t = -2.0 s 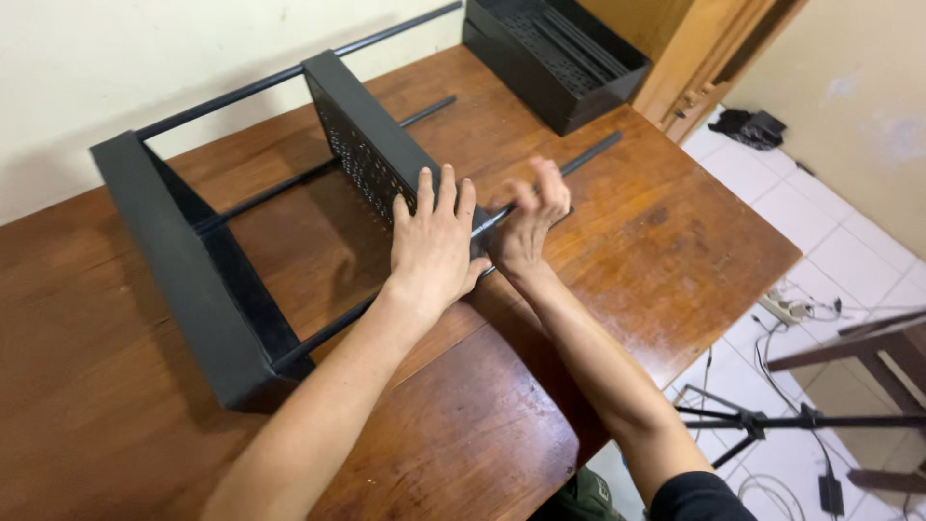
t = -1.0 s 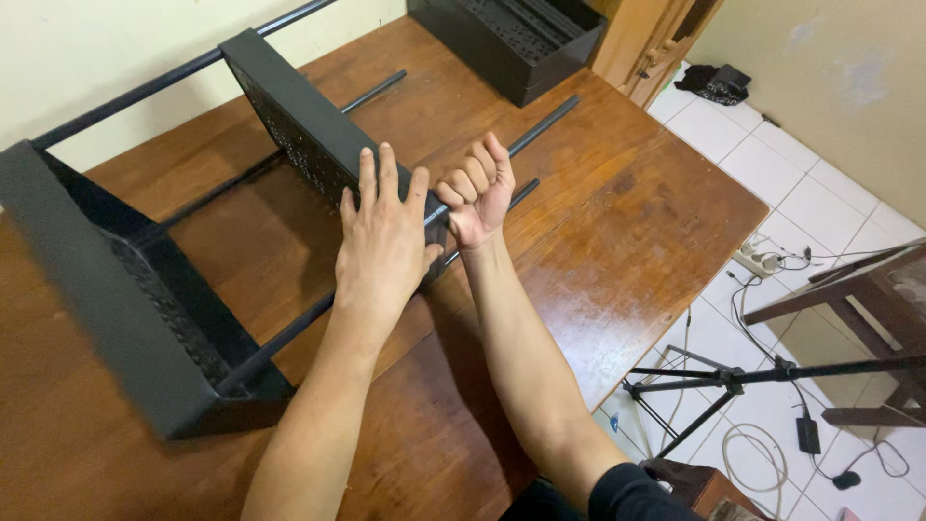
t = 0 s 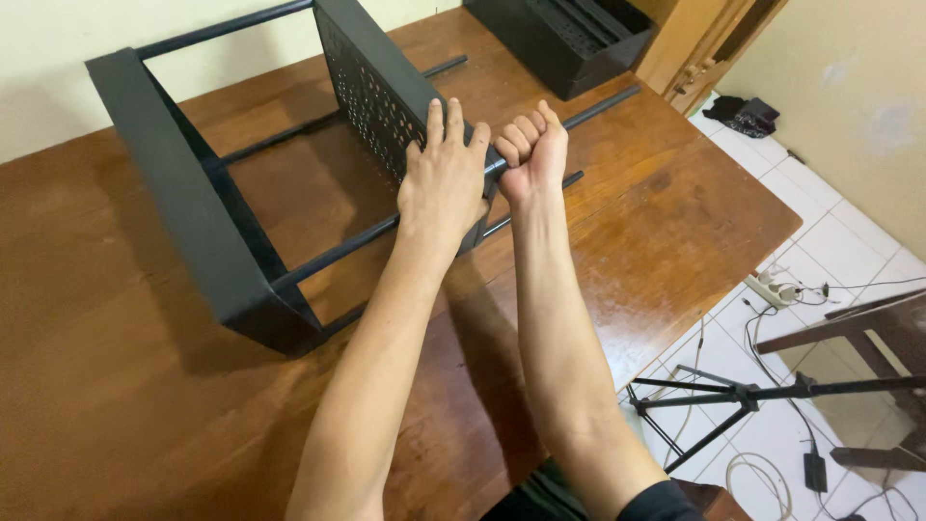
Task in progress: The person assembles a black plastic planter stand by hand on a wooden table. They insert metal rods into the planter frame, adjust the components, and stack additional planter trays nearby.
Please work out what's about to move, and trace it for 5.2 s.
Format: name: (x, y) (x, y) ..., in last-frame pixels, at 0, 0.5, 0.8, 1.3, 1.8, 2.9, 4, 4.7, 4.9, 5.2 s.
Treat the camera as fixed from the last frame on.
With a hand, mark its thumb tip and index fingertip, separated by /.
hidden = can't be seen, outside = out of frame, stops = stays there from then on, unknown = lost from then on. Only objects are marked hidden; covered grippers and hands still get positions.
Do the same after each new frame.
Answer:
black plastic planter stand frame: (354, 130) (370, 134) (367, 135) (359, 115) (353, 114) (333, 137) (310, 151) stops
black metal rod: (564, 126) (566, 124) (560, 132) (558, 119) (558, 126) (505, 201) (459, 212) stops
left hand: (468, 189)/(477, 125) (483, 202)/(482, 125) (476, 203)/(467, 123) (481, 200)/(460, 132) (474, 167)/(456, 128) (433, 237)/(392, 191) (348, 207)/(300, 178) (344, 208)/(292, 182) (338, 208)/(290, 180) (345, 204)/(290, 181)
right hand: (547, 101)/(545, 138) (553, 94)/(541, 124) (513, 180)/(510, 143) (490, 152)/(492, 148) (489, 161)/(498, 154) (428, 233)/(439, 235) (351, 221)/(370, 214) (336, 219)/(356, 220) (362, 218)/(366, 203) (350, 219)/(367, 214)

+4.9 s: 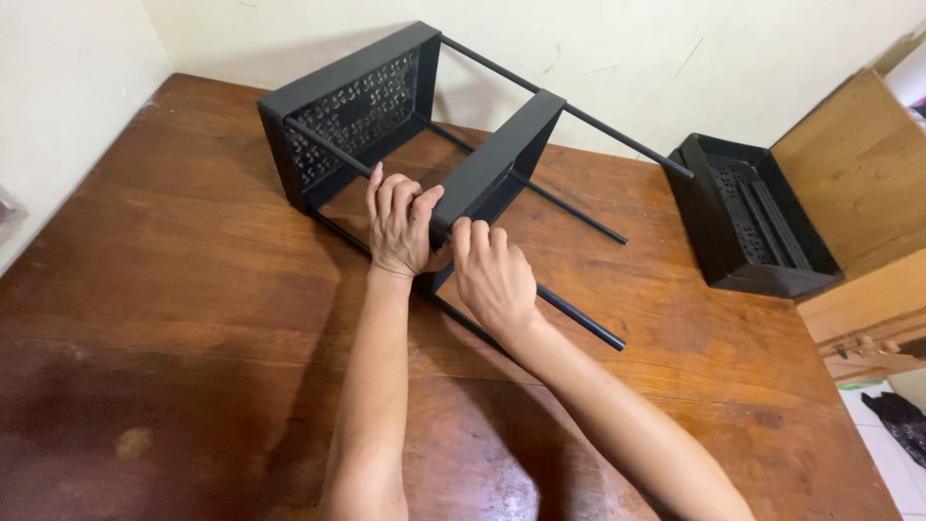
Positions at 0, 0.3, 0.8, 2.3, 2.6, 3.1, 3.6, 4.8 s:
black plastic planter stand frame: (463, 177) (463, 177) (467, 175) (465, 170) (470, 169) (481, 173) (484, 155) (483, 120)
black metal rod: (535, 288) (531, 286) (534, 288) (529, 284) (532, 285) (613, 274) (611, 235) (591, 198)
left hand: (452, 226)/(437, 185) (459, 226)/(436, 186) (461, 226)/(436, 185) (461, 229)/(430, 186) (459, 237)/(434, 187) (507, 274)/(491, 226) (525, 269)/(537, 188) (515, 214)/(522, 131)
right hand: (462, 241)/(473, 233) (454, 237)/(469, 243) (454, 240)/(472, 247) (450, 237)/(456, 241) (465, 263)/(485, 255) (543, 278)/(536, 251) (538, 240)/(547, 230) (528, 191)/(533, 189)

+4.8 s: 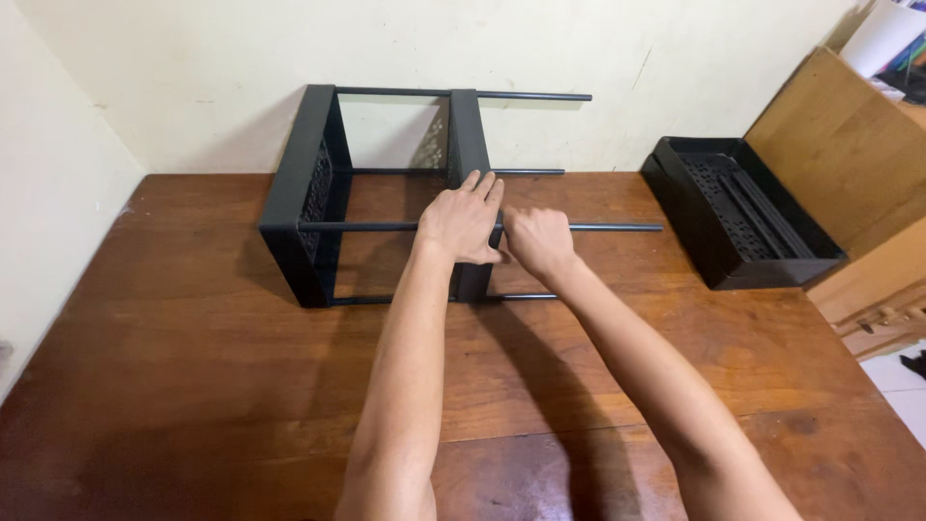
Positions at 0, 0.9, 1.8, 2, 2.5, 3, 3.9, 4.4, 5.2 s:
black plastic planter stand frame: (451, 174) (451, 172) (467, 189) (478, 192) (475, 196) (476, 185) (487, 177) (482, 177) (458, 173)
black metal rod: (579, 227) (595, 226) (620, 231) (635, 235) (640, 239) (638, 235) (624, 237) (606, 237) (582, 223)
left hand: (503, 260)/(493, 177) (505, 263)/(500, 184) (532, 273)/(534, 190) (547, 280)/(548, 196) (548, 275)/(552, 201) (548, 271)/(548, 198) (537, 265)/(543, 208) (524, 243)/(523, 211) (508, 239)/(481, 201)
right hand: (513, 232)/(518, 229) (529, 243)/(535, 239) (605, 232)/(599, 226) (616, 223)/(605, 227) (630, 220)/(619, 249) (633, 229)/(619, 252) (611, 216)/(603, 244) (590, 210)/(582, 243) (543, 244)/(554, 241)

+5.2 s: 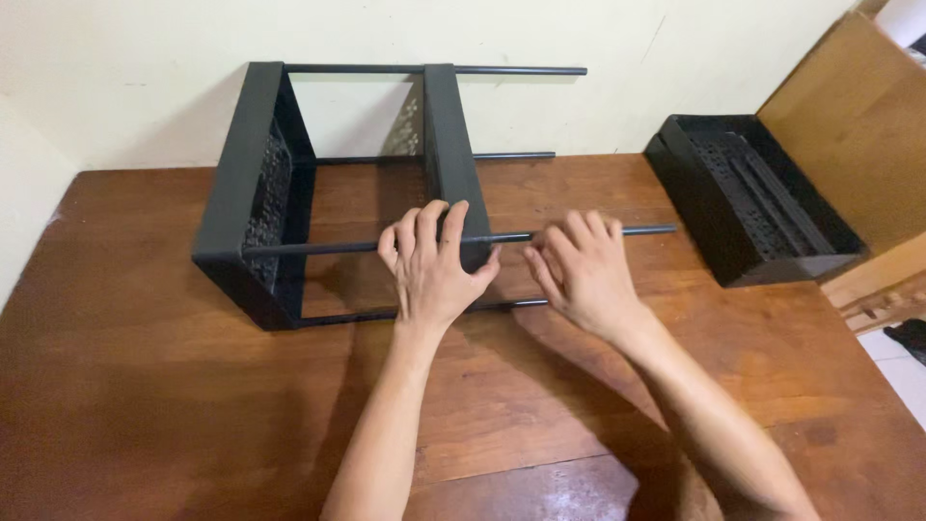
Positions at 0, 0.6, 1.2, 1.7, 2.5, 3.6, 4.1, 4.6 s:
black plastic planter stand frame: (431, 171) (433, 178) (433, 185) (406, 243) (459, 279) (454, 271) (460, 270) (560, 295)
black metal rod: (582, 233) (590, 252) (585, 252) (538, 340) (499, 406) (499, 397) (500, 414) (480, 437)
left hand: (493, 249)/(460, 205) (486, 292)/(427, 267) (484, 279)/(428, 259) (436, 306)/(365, 278) (418, 353)/(390, 282) (425, 325)/(387, 282) (423, 328)/(389, 278) (460, 321)/(443, 257)
right hand: (534, 259)/(548, 252) (487, 270)/(508, 254) (484, 250)/(493, 253) (419, 311)/(438, 329) (423, 333)/(424, 358) (438, 362)/(448, 351) (444, 384)/(455, 371) (505, 323)/(475, 256)

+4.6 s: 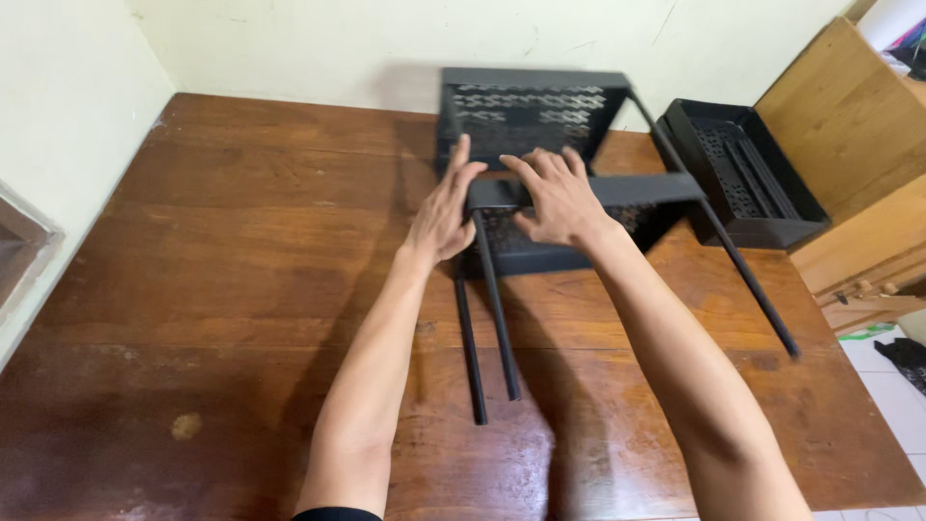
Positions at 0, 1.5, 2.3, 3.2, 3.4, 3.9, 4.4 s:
black plastic planter stand frame: (567, 195) (622, 221) (618, 219) (617, 212) (610, 203) stops
black metal rod: (495, 301) (442, 221) (450, 216) (456, 231) (454, 238) (449, 246) (442, 250)
left hand: (489, 209)/(480, 162) (493, 174)/(479, 168) (500, 163)/(486, 184) (508, 164)/(499, 172) (498, 167)/(495, 194) (496, 182)/(489, 193) (500, 175)/(485, 190)
right hand: (522, 216)/(506, 160) (533, 156)/(537, 152) (532, 153)/(536, 155) (523, 159)/(535, 157) (527, 162)/(531, 157) stops

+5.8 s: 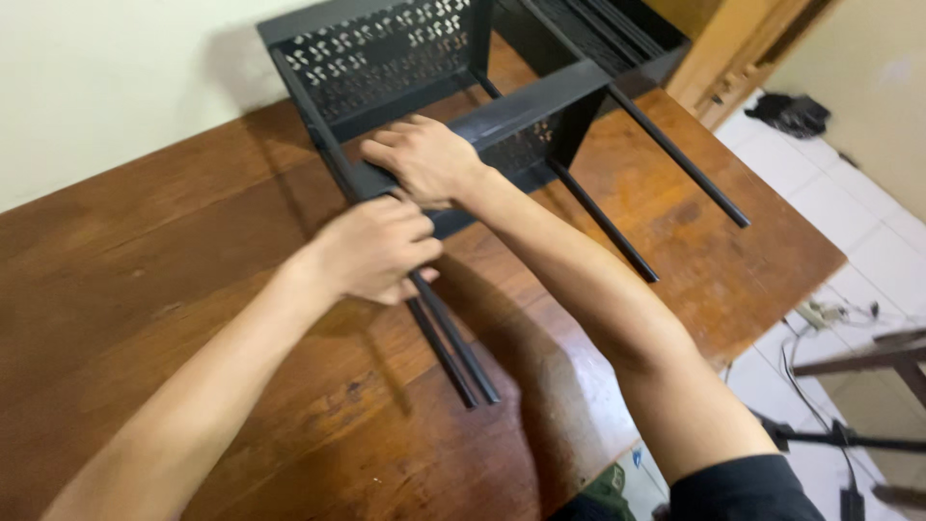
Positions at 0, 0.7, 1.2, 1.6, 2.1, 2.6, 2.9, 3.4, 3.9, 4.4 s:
black plastic planter stand frame: (466, 130) (454, 127) (445, 126) (433, 118) (430, 124) (430, 127) (439, 128) (434, 169) (412, 176) (401, 161)
black metal rod: (437, 307) (450, 298) (443, 293) (468, 284) (444, 300) (444, 299) (451, 287) (543, 304) (556, 271) (586, 186)
left hand: (427, 275)/(412, 260) (429, 256)/(400, 260) (439, 219)/(415, 245) (442, 254)/(414, 257) (409, 277)/(391, 271) (438, 229)/(416, 250) (385, 224)/(356, 164) (425, 282)/(433, 206) (458, 296)/(440, 222) (500, 243)/(471, 175)
right hand: (387, 186)/(374, 153) (387, 186)/(382, 158) (387, 183)/(378, 158) (390, 184)/(378, 160) (375, 197)/(362, 169) (372, 189)/(358, 164) (423, 182)/(399, 138) (430, 249)/(430, 247) (454, 268)/(475, 282) (538, 215)/(572, 192)

